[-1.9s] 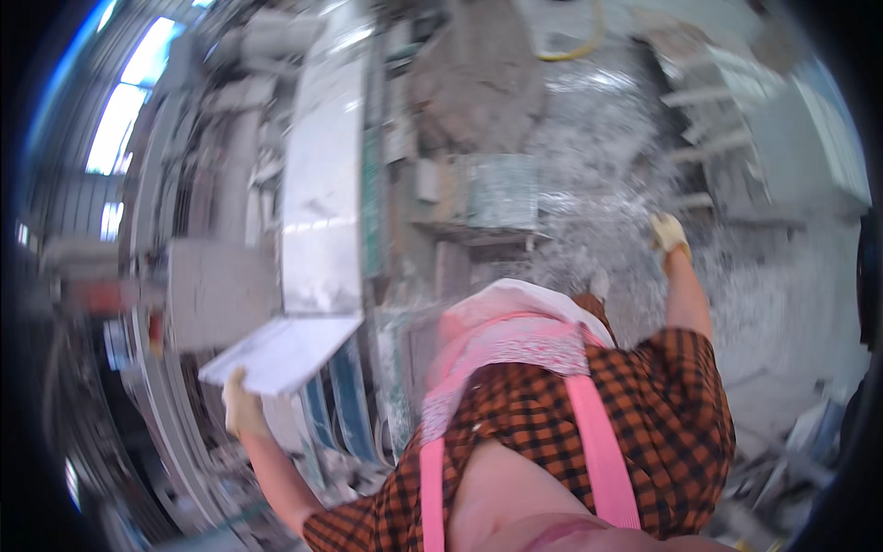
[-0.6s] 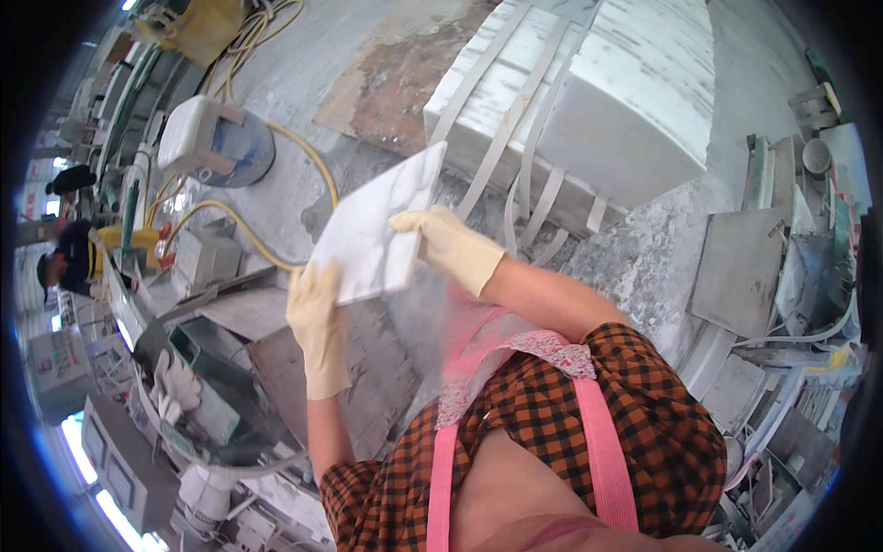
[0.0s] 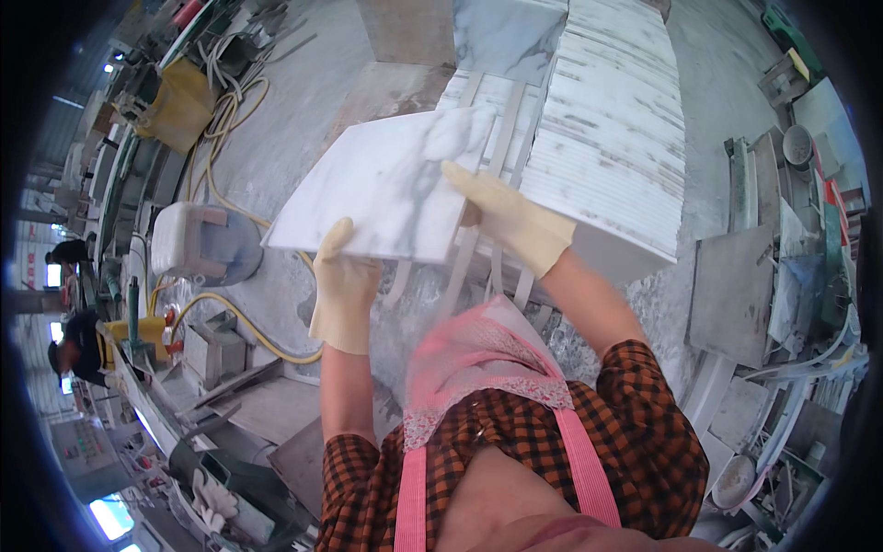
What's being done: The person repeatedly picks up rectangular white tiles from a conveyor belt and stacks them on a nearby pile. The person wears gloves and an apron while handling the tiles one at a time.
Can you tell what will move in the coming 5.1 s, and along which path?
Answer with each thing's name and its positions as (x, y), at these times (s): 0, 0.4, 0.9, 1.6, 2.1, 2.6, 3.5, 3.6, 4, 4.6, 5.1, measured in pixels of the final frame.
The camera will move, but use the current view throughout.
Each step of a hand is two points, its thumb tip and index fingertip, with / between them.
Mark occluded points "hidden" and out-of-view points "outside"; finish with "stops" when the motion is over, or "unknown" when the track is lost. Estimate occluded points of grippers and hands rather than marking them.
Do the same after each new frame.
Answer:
white marble tile with dark gray veins: (386, 186) (430, 89) (479, 80) (498, 42) (500, 54) (508, 56) (487, 35) stops
left hand: (344, 224)/(357, 200) (418, 99)/(423, 95) (485, 80)/(488, 81) (477, 49)/(474, 47) (455, 64)/(448, 59) (468, 64)/(455, 58) (369, 436)/(367, 438) (396, 482)/(393, 482) outside outside outside
right hand: (449, 178)/(431, 179) (584, 102)/(596, 83) (586, 110)/(597, 88) (590, 115)/(601, 92) (595, 119)/(603, 93) (596, 122)/(605, 97) (578, 103)/(587, 90) (555, 107)/(562, 95) (454, 376)/(436, 359) (470, 478)/(465, 460) (451, 550)/(446, 535)

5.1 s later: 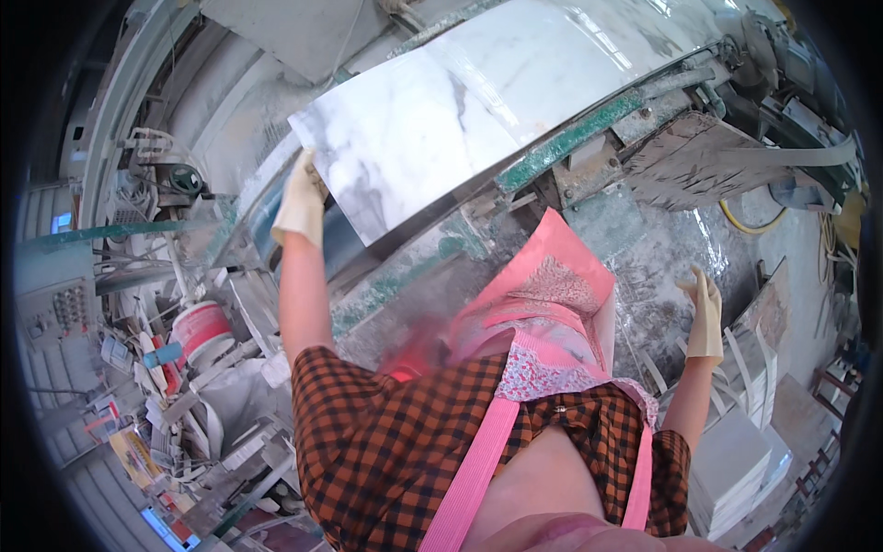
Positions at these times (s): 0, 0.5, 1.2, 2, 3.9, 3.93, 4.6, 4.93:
white marble tile with gray edge markings: (386, 145) (379, 103) (768, 291) (799, 311) (781, 438) stops
left hand: (312, 141)/(329, 140) (310, 59)/(309, 54) (786, 286)/(790, 271) (812, 282)/(808, 280) (792, 257)/(787, 250) (792, 259)/(788, 251) (809, 325)/(803, 324) (791, 393)/(792, 391)
right hand: (701, 279)/(693, 270) (699, 289)/(684, 280) (755, 361)/(740, 337) (806, 327)/(804, 319) (782, 452)/(778, 447) (782, 453)/(778, 448) (765, 480)/(766, 487) (754, 487)/(754, 494)

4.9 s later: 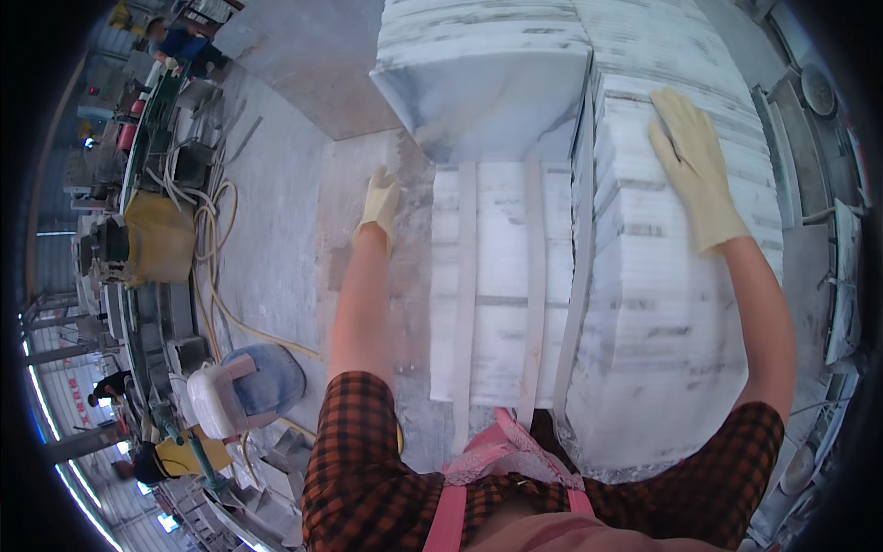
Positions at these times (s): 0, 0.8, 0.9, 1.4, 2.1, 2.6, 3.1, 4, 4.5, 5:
left hand: (396, 178)/(388, 169) (465, 221)/(450, 201) (476, 305)/(464, 282) outside outside outside outside outside outside outside
right hand: (657, 130)/(659, 96) (648, 132)/(658, 99) (650, 131)/(660, 99) (345, 481)/(340, 467) outside (669, 372)/(669, 366) (626, 390)/(625, 388) (618, 476)/(621, 467) (589, 510)/(593, 501) outside/(540, 544)

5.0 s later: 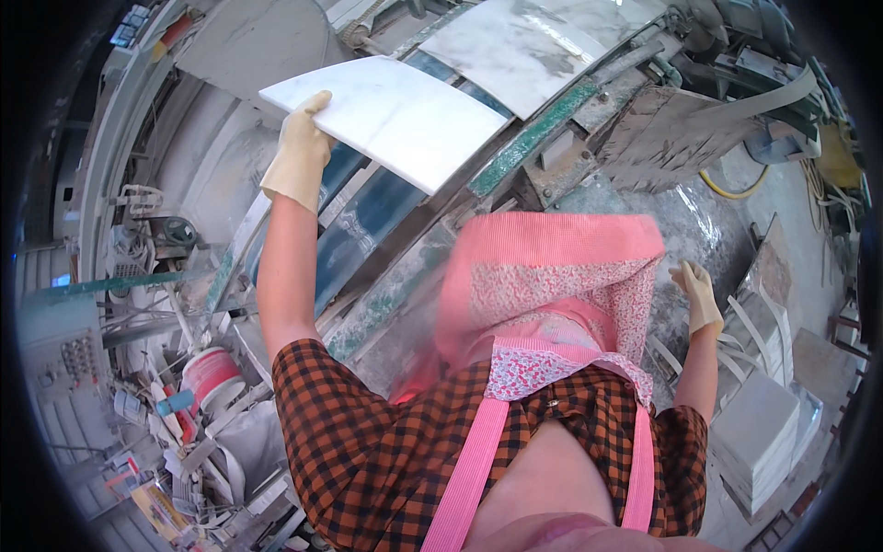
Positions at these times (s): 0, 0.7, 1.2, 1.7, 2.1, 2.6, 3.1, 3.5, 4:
mostly plain white marble tile: (389, 117) (399, 304) (448, 326) (426, 277) (327, 165) (317, 105) (312, 110) (389, 171) (518, 182)
left hand: (325, 91)/(328, 90) (461, 189)/(428, 189) (477, 210)/(451, 211) (450, 187)/(422, 190) (386, 165)/(374, 172) (350, 152)/(346, 142) (340, 180)/(338, 166) (316, 197)/(315, 179) (352, 197)/(343, 165)
right hand: (682, 263)/(677, 264) (683, 240)/(677, 239) (685, 247)/(679, 247) (668, 165)/(640, 136) (322, 118)/(285, 81) (376, 23)/(363, 5) (442, 28)/(430, 37) (470, 136)/(450, 161) (540, 167)/(510, 152)

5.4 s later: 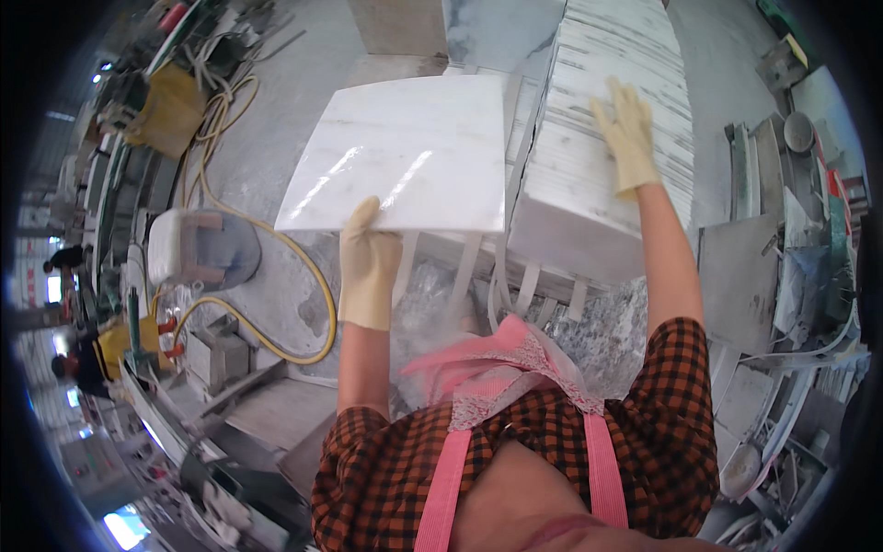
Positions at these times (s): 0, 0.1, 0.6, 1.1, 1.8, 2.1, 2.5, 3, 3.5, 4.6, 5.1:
mostly plain white marble tile: (407, 155) (411, 83) (468, 37) (468, 17) (486, 14) (493, 15) (501, 10) stops
left hand: (370, 204)/(374, 183) (382, 157)/(384, 144) (463, 76)/(463, 74) (473, 31)/(482, 44) (452, 54)/(449, 49) (460, 54)/(456, 50) (491, 132)/(480, 115) (350, 356)/(350, 349) outside/(548, 551) outside outside
right hand: (591, 106)/(609, 85) (600, 101)/(618, 84) (601, 106)/(612, 88) (603, 112)/(615, 91) (610, 115)/(618, 91) (608, 117)/(617, 92) (598, 111)/(611, 90) (594, 99)/(603, 81) (499, 112)/(475, 84) (545, 420)/(537, 408) (524, 443)/(518, 432)

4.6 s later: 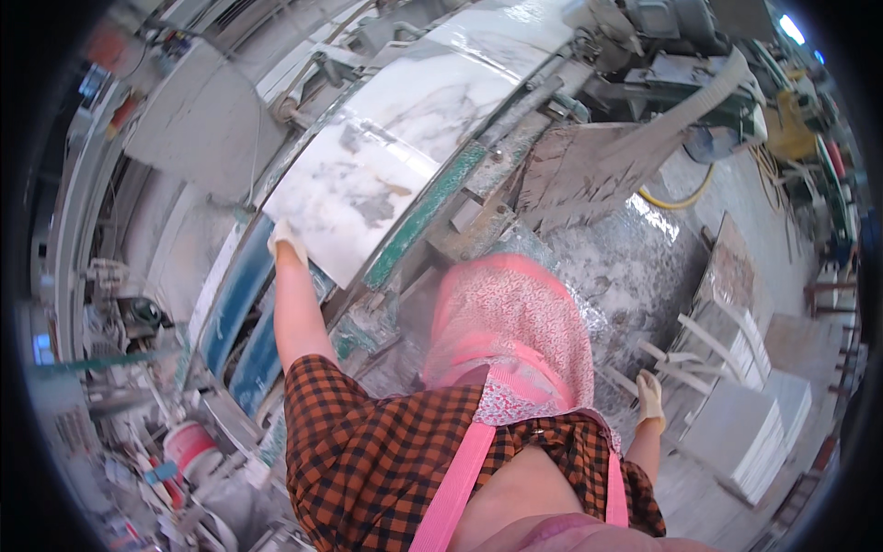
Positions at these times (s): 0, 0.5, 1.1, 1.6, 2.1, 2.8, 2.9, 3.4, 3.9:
white marble tile with gray blotches: (348, 197) (324, 173) (489, 97) (726, 317) (758, 278) (782, 377) (781, 381) (781, 388) (801, 398)
left hand: (280, 216)/(290, 214) (258, 147)/(272, 149) (528, 65)/(507, 43) (717, 288)/(728, 287) (743, 231)/(752, 222) (669, 208)/(663, 208) (670, 204)/(663, 207) (696, 215)/(688, 213) (748, 239)/(740, 238)
right hand: (638, 376)/(640, 369) (639, 356)/(639, 351) (696, 309)/(677, 304) (749, 329)/(737, 312) (770, 294)/(766, 285) (778, 374)/(777, 374) (778, 379)/(776, 379) (782, 392)/(779, 389) (794, 406)/(802, 407)

